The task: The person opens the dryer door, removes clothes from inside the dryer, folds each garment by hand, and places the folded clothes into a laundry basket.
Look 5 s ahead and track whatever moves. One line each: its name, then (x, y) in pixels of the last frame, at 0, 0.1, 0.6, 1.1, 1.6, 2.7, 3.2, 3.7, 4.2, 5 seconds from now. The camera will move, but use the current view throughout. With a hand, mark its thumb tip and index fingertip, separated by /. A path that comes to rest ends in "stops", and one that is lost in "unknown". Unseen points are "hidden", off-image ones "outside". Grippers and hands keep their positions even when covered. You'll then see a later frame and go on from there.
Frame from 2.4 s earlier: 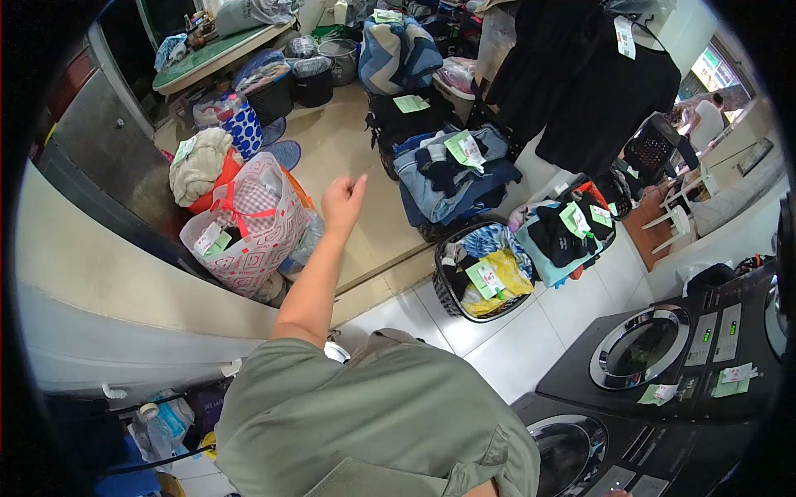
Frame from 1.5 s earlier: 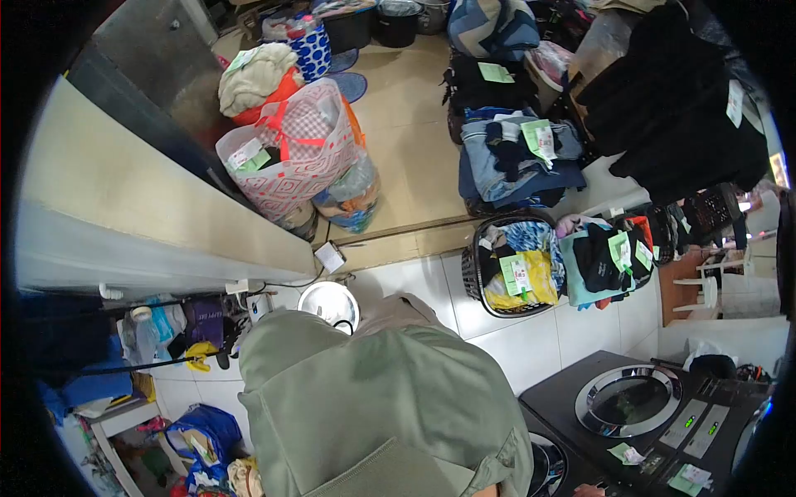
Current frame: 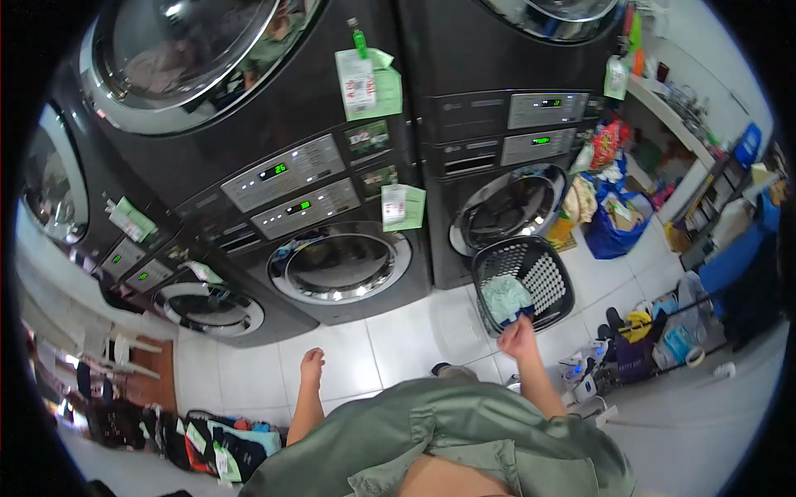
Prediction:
round dryer door: (553, 15) (553, 15) (553, 15) (553, 15) (553, 15) (553, 15) (553, 15) outside outside outside
left hand: (320, 350)/(320, 350) (346, 353)/(345, 351) (349, 421)/(346, 423) (360, 385)/(356, 373) (348, 405)/(345, 400) (417, 367)/(411, 367) (511, 294)/(503, 297) (449, 381)/(442, 393) (490, 428)/(485, 436) (490, 368)/(478, 375)
right hand: (521, 313)/(520, 331) (517, 359)/(515, 370) (515, 457)/(517, 461) (547, 416)/(549, 417) unknown

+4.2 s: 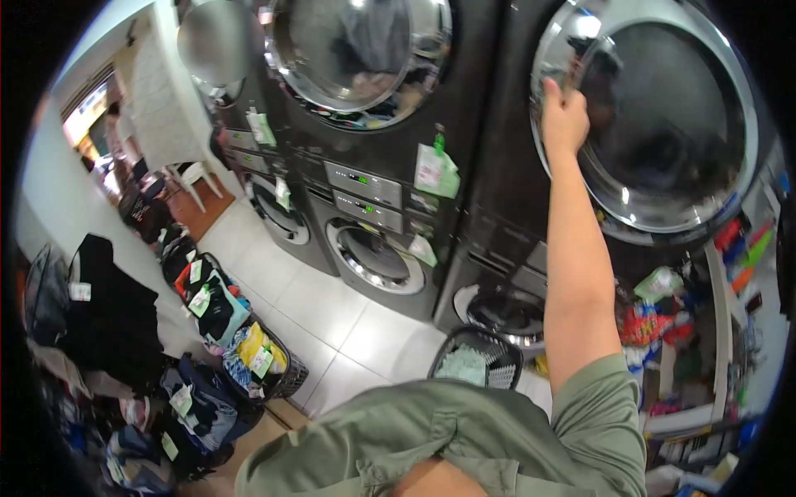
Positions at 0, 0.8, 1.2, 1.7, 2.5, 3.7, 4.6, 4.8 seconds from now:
round dryer door: (647, 122) (636, 135) (630, 139) (634, 141) (640, 154) (727, 306) (718, 296) (716, 294)
left hand: (348, 416)/(342, 419) (381, 387)/(374, 385) (403, 361)/(396, 359) (385, 369)/(379, 369) (506, 206)/(534, 217) (632, 181)/(637, 139) unknown
right hand: (547, 83)/(563, 102) (549, 81)/(565, 95) (553, 87)/(570, 99) (548, 88)/(569, 99) (557, 116)/(578, 125) unknown

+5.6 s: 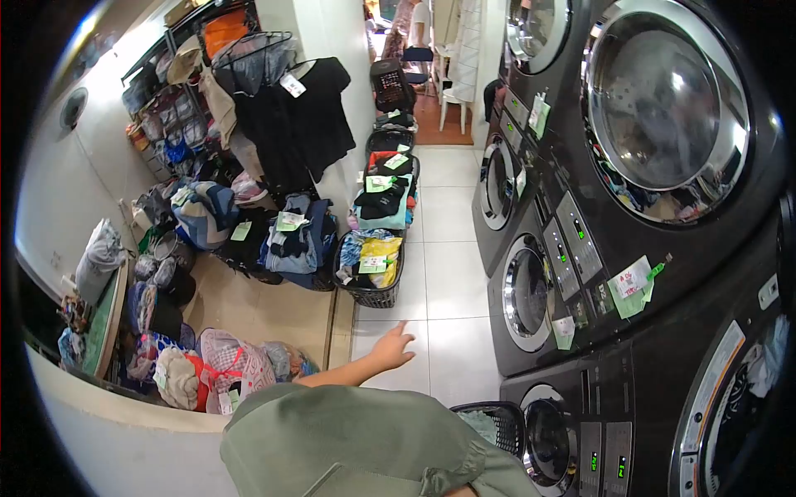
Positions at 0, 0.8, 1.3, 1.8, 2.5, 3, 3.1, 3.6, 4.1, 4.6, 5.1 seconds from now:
black perforated laundry basket: (493, 426) (493, 426) (493, 426) (493, 426) (493, 426) (493, 426) (493, 426) (481, 447) (469, 461) (437, 445) (422, 427)
mint green garment: (479, 425) (479, 425) (479, 425) (479, 425) (479, 425) (479, 425) (479, 425) (479, 425) (479, 425) (479, 425) (420, 409)
left hand: (415, 356)/(416, 341) (451, 361)/(451, 352) (501, 400)/(504, 393) (502, 404)/(506, 398) (455, 359)/(455, 354) (448, 374)/(445, 368) (461, 382)/(459, 375) (489, 415)/(490, 403) (482, 431)/(483, 432) (469, 411)/(473, 420) (458, 401)/(472, 411)
right hand: (501, 451)/(501, 453) (481, 478)/(478, 481) (445, 493)/(441, 496) outside (472, 463)/(468, 466) (468, 459)/(465, 462) (452, 471)/(450, 473) (383, 470)/(382, 467) (363, 422)/(362, 422) (410, 442)/(405, 447) (395, 419)/(388, 423)

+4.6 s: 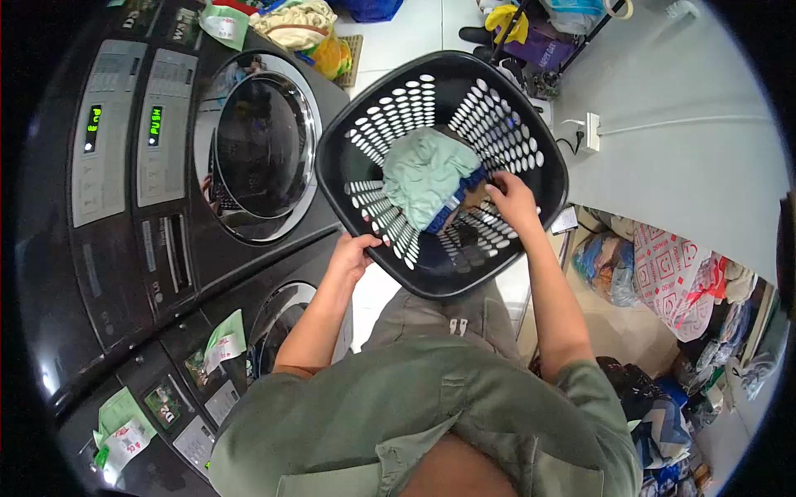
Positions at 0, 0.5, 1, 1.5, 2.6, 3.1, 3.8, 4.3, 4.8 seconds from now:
black perforated laundry basket: (442, 174) (463, 203) (461, 213) stops
mint green garment: (427, 174) (457, 196) (415, 206) hidden hidden hidden hidden hidden hidden
pink garment: hidden hidden (458, 194) (432, 197) (403, 186) (372, 205) (312, 246) hidden hidden
taupe garment: hidden (494, 150) (494, 150) (494, 150) (469, 158) (449, 157) (409, 158) (428, 138) (465, 157)
tan bra: hidden hidden (498, 213) (498, 213) (482, 218) (456, 219) (425, 196) (354, 290) (456, 187)
black underwear: hidden hidden hidden hidden hidden (468, 203) (468, 203) (468, 194) (395, 264)
left hand: (377, 243)/(372, 218) (397, 251)/(375, 228) (414, 206)/(407, 200) (430, 215)/(423, 212) (412, 211)/(409, 207) unknown
right hand: (491, 188)/(500, 177) (495, 205)/(505, 199) (459, 221)/(459, 219) (439, 223)/(441, 221) (498, 221)/(499, 220) (396, 292)/(399, 287) (439, 204)/(435, 203) (446, 221)/(443, 219) (381, 348)/(363, 343)

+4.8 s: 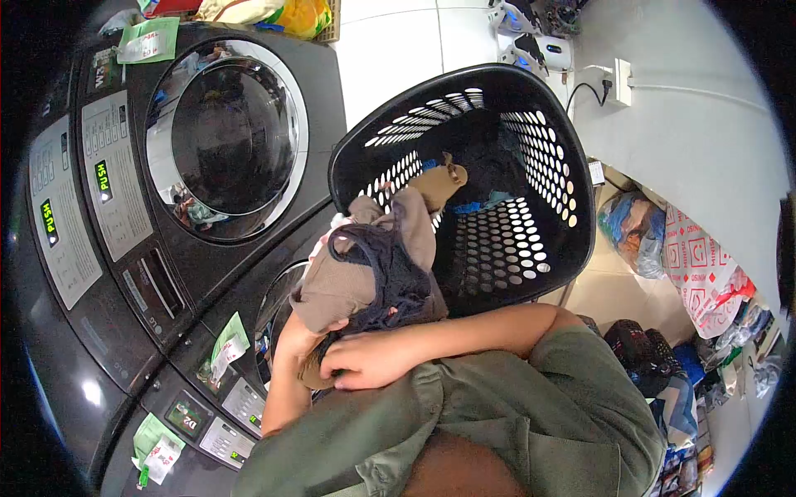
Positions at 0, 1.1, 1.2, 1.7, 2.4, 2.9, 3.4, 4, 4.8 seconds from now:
taupe garment: (342, 280) (474, 184) (441, 182) (408, 184) (469, 225) (352, 198) (350, 170) hidden hidden
tan bra: (433, 186) (443, 167) (439, 168) (439, 172) (439, 174) (441, 180) (445, 174) (451, 165) (443, 167)
black underwear: (373, 273) (366, 245) (363, 252) (355, 272) hidden hidden hidden hidden hidden
black underwear with blue waistband: (485, 180) (485, 180) (485, 180) (460, 157) (374, 261) (402, 240) (399, 224) (428, 212) (404, 241)
teal garment: hidden (507, 159) (507, 159) (507, 159) (507, 159) (507, 159) (507, 159) (507, 159) (460, 142)
left hand: (341, 315)/(338, 288) (321, 294)/(323, 258) (337, 294)/(324, 265) (331, 301)/(322, 295) (345, 308)/(334, 279) (350, 317)/(344, 286) (360, 288)/(353, 266) (391, 276)/(387, 255) (368, 296)/(362, 277)
right hand: (347, 390)/(333, 380) (359, 340)/(345, 314) (379, 306)/(361, 292) (468, 174)/(482, 174) (361, 364)/(359, 357) (475, 163)/(489, 155) (457, 226)/(467, 219) (382, 233)/(373, 234) (485, 169)/(491, 161)

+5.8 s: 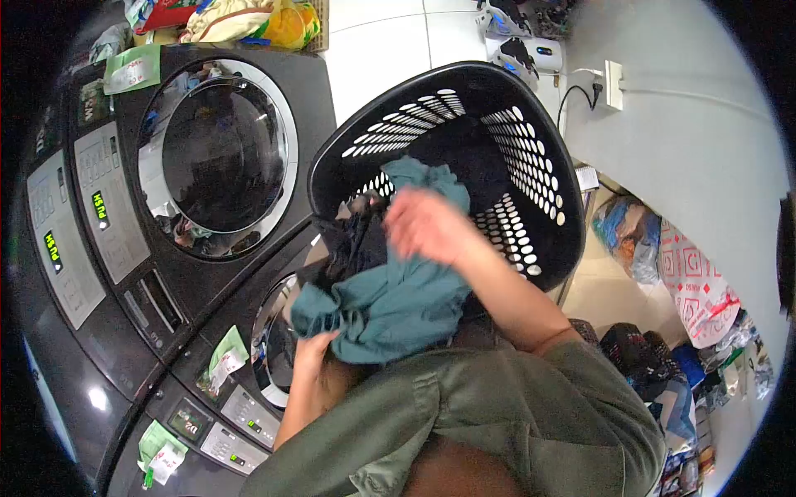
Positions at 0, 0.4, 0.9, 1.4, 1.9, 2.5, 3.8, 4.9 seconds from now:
black perforated laundry basket: (448, 184) (448, 184) (448, 184) (448, 184) (448, 184) (429, 179) (295, 143) (295, 143)
mint green garment: hidden hidden hidden hidden (421, 184) (302, 151) stops
black underwear with blue waistband: (354, 248) (348, 293) (331, 274) (345, 246) hidden hidden hidden hidden
teal garment: (398, 292) (413, 271) (387, 303) (388, 293) (536, 247) (404, 213) hidden hidden
black garment: (466, 155) (466, 155) (396, 173) (473, 166) (503, 155) hidden hidden hidden
left hand: (326, 322)/(323, 308) (313, 325)/(309, 316) (300, 359)/(295, 343) (304, 343)/(296, 316) (494, 307)/(475, 242) (343, 249)/(338, 240) (335, 295)/(328, 279) unknown
right hand: (413, 197)/(392, 216) (480, 166)/(498, 161) (412, 201)/(400, 201) (486, 191)/(489, 187) (515, 160)/(492, 155) (546, 221)/(546, 189) (460, 204)/(480, 182) unknown

